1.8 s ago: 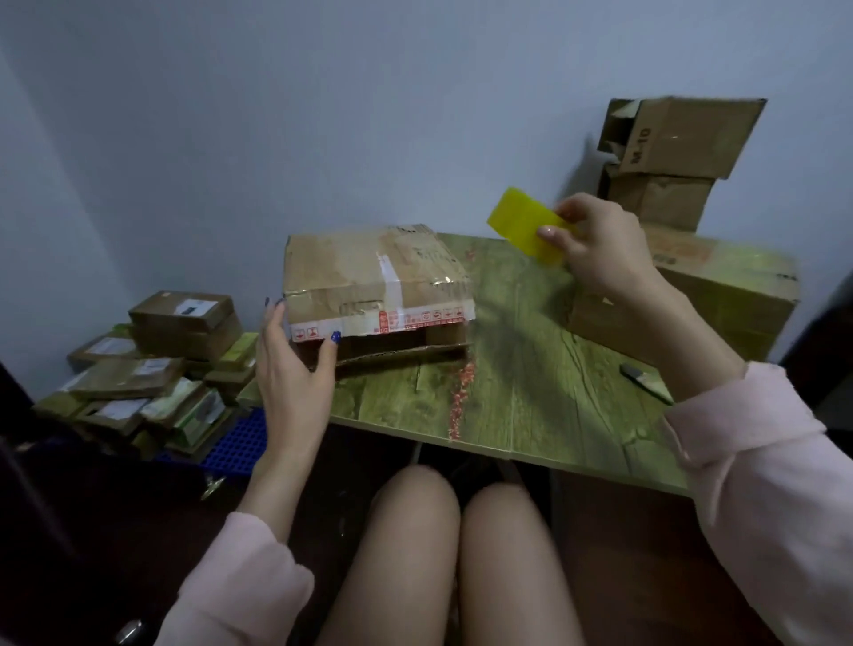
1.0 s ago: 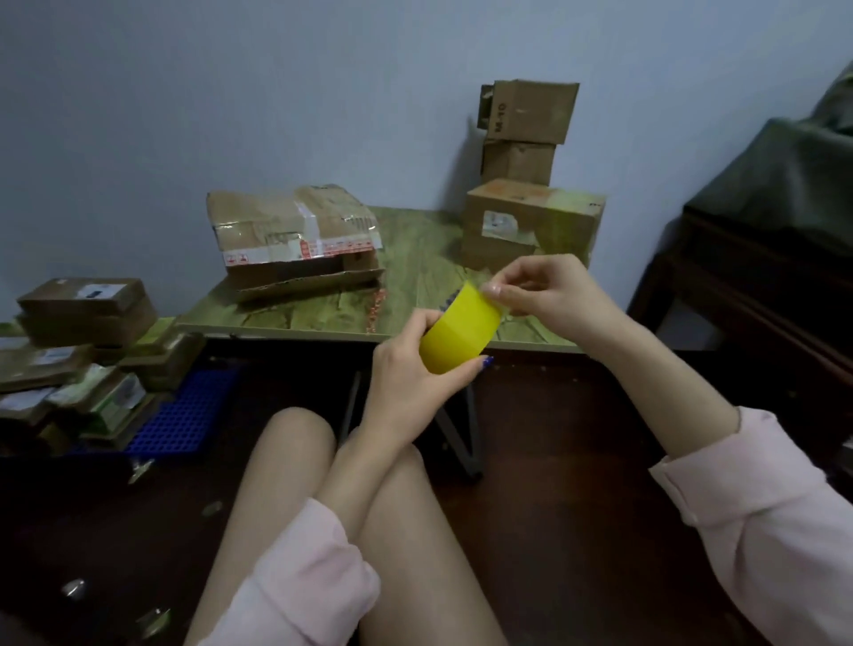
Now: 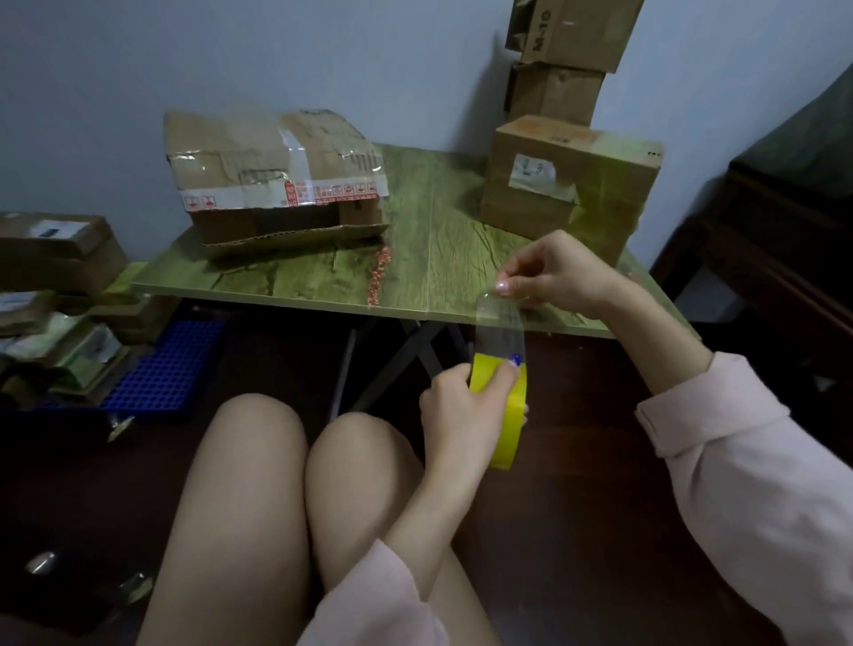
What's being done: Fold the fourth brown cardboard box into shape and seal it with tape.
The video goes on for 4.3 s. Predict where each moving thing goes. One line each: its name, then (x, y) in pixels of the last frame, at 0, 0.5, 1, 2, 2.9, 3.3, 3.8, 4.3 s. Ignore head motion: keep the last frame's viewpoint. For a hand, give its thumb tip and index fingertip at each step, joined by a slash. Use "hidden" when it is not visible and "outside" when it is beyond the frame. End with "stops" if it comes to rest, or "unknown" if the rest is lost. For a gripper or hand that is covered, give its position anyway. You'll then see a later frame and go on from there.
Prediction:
yellow tape roll: (500, 409) (502, 409) (496, 440) (490, 493) (492, 552) (487, 548) (485, 549) (485, 568)
utility knife: (551, 251) (551, 251) (551, 251) (538, 240) (544, 441) (527, 446) (531, 447) (552, 460)
left hand: (509, 355)/(513, 391) (514, 366)/(523, 386) (512, 387)/(515, 414) (529, 481)/(526, 487) (507, 497)/(493, 486) (505, 496)/(496, 483) (504, 498)/(493, 486) (508, 522)/(494, 510)
right hand: (492, 287)/(498, 287) (484, 304)/(501, 290) (469, 299)/(499, 299) (552, 245)/(549, 261) (528, 429)/(523, 413) (520, 417)/(521, 390) (521, 418)/(526, 400) (551, 431)/(559, 401)

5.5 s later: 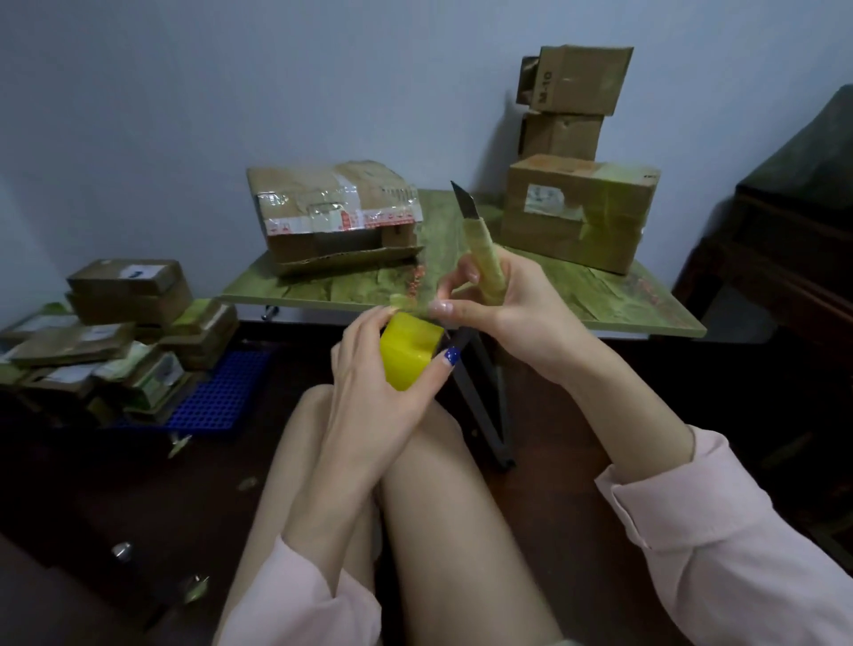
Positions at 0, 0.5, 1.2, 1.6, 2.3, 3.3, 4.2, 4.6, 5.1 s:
yellow tape roll: (413, 352) (429, 386) (423, 402) (433, 405) (425, 404) (436, 361) (454, 378) (454, 408) (452, 462)
utility knife: (478, 242) (477, 246) (471, 260) (481, 264) (465, 255) (474, 214) (468, 253) (468, 250) (456, 261)
left hand: (450, 354)/(394, 297) (396, 338)/(385, 303) (394, 336)/(402, 318) (369, 311)/(368, 304) (414, 336)/(415, 336) (463, 387)/(437, 388) (454, 343)/(454, 367) (454, 369)/(435, 404) (479, 423)/(468, 455)
right hand: (432, 311)/(473, 285) (429, 311)/(465, 288) (424, 323)/(461, 300) (440, 324)/(471, 292) (417, 325)/(458, 310) (427, 286)/(473, 259) (444, 286)/(468, 286) (442, 289)/(478, 279) (430, 296)/(471, 290)

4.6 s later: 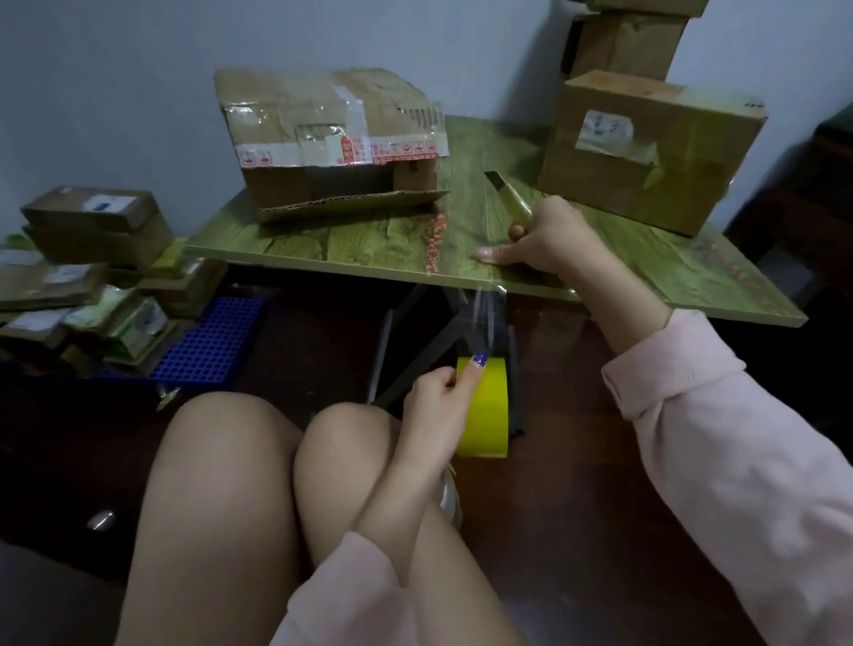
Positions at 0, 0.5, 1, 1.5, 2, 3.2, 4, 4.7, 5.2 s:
yellow tape roll: (481, 406) (476, 471) (477, 477) (477, 482) (480, 491) (484, 509) (420, 438) (384, 458) (379, 464)
utility knife: (510, 200) (495, 218) (526, 390) (516, 416) (517, 426) (568, 431) (610, 296) (494, 314) (519, 311)
left hand: (484, 356)/(458, 400) (514, 429)/(494, 459) (501, 445)/(455, 417) (495, 442)/(467, 419) (485, 441)/(471, 429) (504, 465)/(481, 445) (427, 360)/(401, 331) (351, 357)/(306, 299) (365, 362)/(360, 339)
right hand: (471, 252)/(520, 240) (457, 261)/(511, 256) (499, 383)/(524, 378) (499, 394)/(516, 371) (498, 399)/(513, 380) (497, 450)/(546, 438) (430, 324)/(514, 306) (384, 328)/(464, 316) (395, 340)/(469, 316)

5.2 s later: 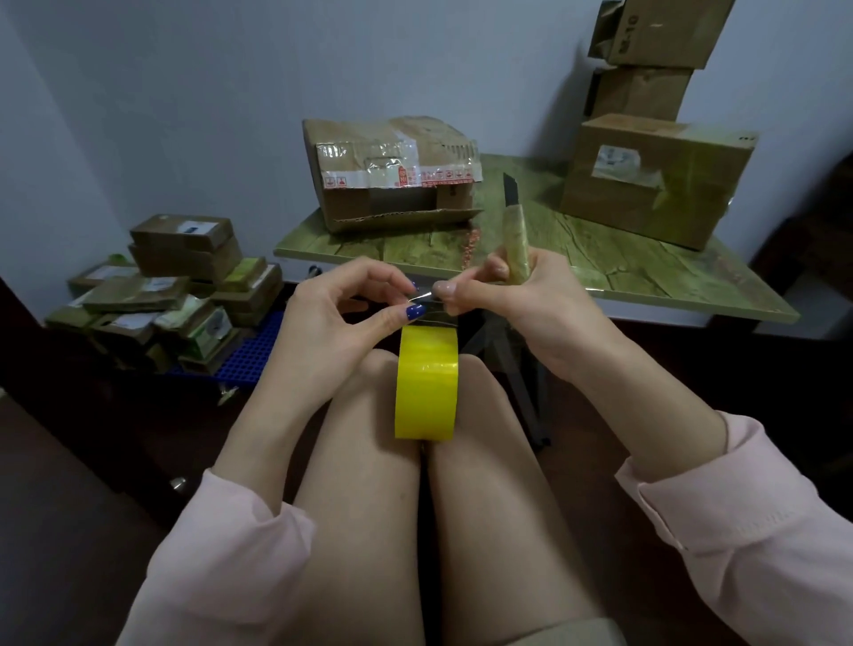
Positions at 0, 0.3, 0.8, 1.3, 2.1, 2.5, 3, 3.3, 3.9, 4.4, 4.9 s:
yellow tape roll: (426, 382) (430, 382) (434, 384) (435, 373) (548, 195) (573, 219) stops
brown cardboard box with red-printed tape: (393, 173) (393, 173) (393, 173) (393, 173) (393, 173) (393, 173) (393, 173) (393, 173) (393, 170) (383, 177) (412, 136)
utility knife: (514, 230) (526, 227) (517, 228) (487, 223) (688, 204) (660, 247) (669, 242) stops
strip of clear tape: (577, 291) (577, 291) (577, 291) (577, 291) (577, 291) (577, 291) (585, 291) (602, 255) (560, 170) (544, 84) outside
left hand: (419, 310)/(418, 288) (422, 300)/(431, 282) (430, 295)/(420, 292) (419, 285)/(418, 279) (556, 217)/(567, 179) (568, 233)/(583, 200) (572, 268)/(572, 269) (605, 211)/(603, 212) (483, 151)/(461, 103) (409, 186)/(410, 168) outside
right hand: (440, 295)/(493, 275) (447, 295)/(483, 266) (447, 304)/(493, 291) (433, 309)/(488, 273) (668, 208)/(689, 229) (660, 249)/(686, 277) (665, 204)/(661, 210) (615, 244)/(601, 198) (565, 110)/(571, 103) (541, 36)/(560, 32) outside

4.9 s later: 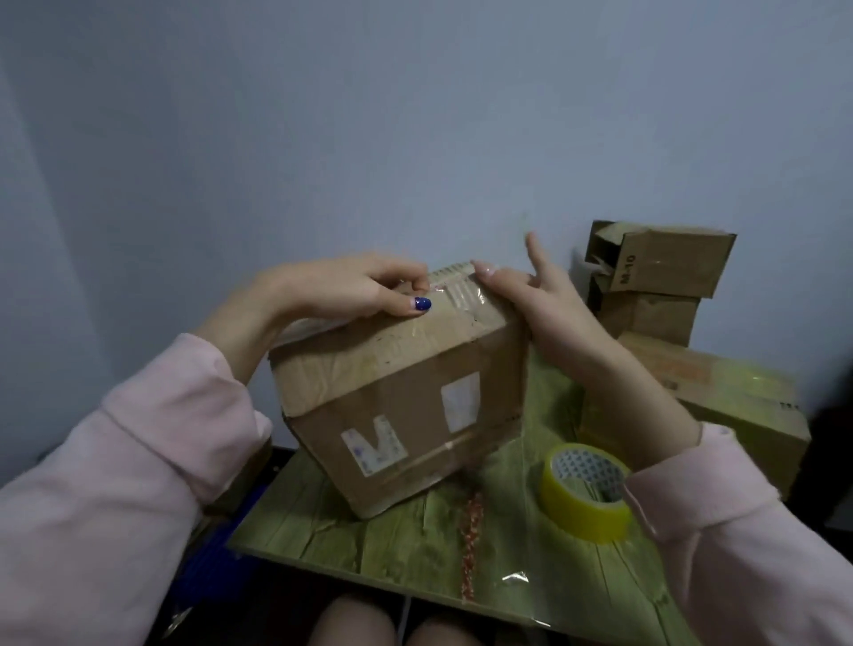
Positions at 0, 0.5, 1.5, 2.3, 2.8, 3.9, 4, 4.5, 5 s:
brown cardboard box with red-printed tape: (404, 393) (406, 423) stops
strip of clear tape: (530, 229) (549, 306) (501, 293) (427, 214) (442, 305) (457, 325) (458, 327) (460, 327) (465, 324)
left hand: (429, 306)/(421, 315) (451, 333)/(460, 298) (455, 357)/(453, 334) (440, 355)/(447, 339) (438, 357)/(421, 349) (442, 356)/(432, 337) (441, 357)/(431, 337) (440, 358)/(432, 340) (417, 315)/(379, 350)
right hand: (476, 266)/(530, 233) (492, 318)/(548, 310) (513, 292)/(520, 280) (464, 156)/(476, 162) (468, 284)/(482, 286) (492, 317)/(505, 318) (497, 318)/(507, 320) (507, 321)/(516, 323) (513, 315)/(523, 315)

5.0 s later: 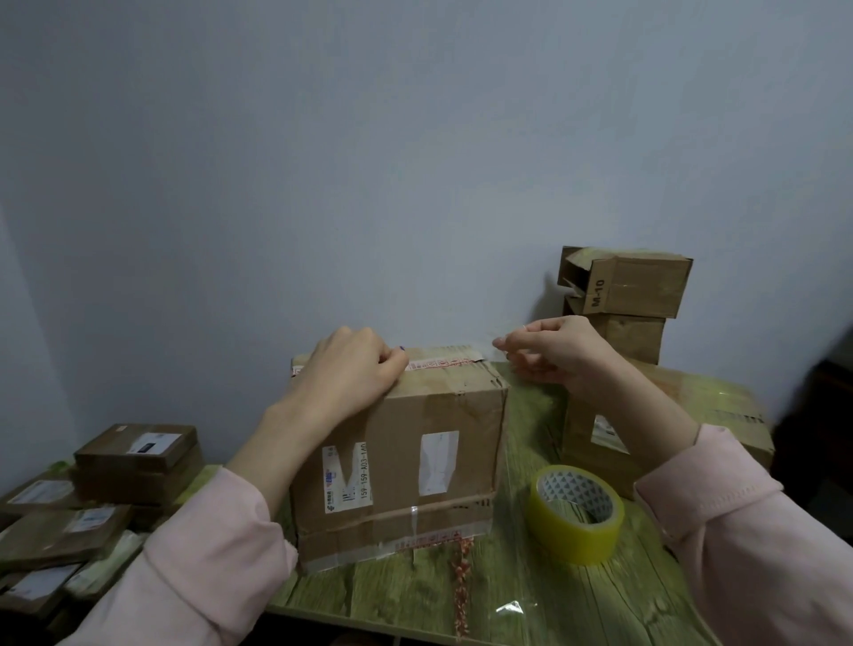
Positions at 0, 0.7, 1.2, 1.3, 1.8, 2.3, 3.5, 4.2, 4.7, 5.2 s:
strip of clear tape: (448, 353) (441, 355) (441, 356) (441, 357) (427, 357) (454, 356) (444, 359) (432, 360) (437, 355) (426, 360)
left hand: (400, 346)/(364, 382) (393, 350)/(361, 386) (396, 361)/(373, 387) (401, 363)/(384, 386) (388, 352)/(377, 383) (424, 364)/(434, 347) (456, 387)/(421, 356) (427, 393)/(405, 352) (428, 386)/(416, 338) (421, 383)/(415, 352)
right hand: (494, 343)/(503, 342) (481, 348)/(495, 349) (482, 357)/(493, 358) (481, 356)/(495, 360) (418, 359)/(420, 346) (407, 386)/(397, 373) (467, 322)/(489, 369) (463, 347)/(472, 363) (474, 329)/(467, 357) (440, 351)/(455, 367)

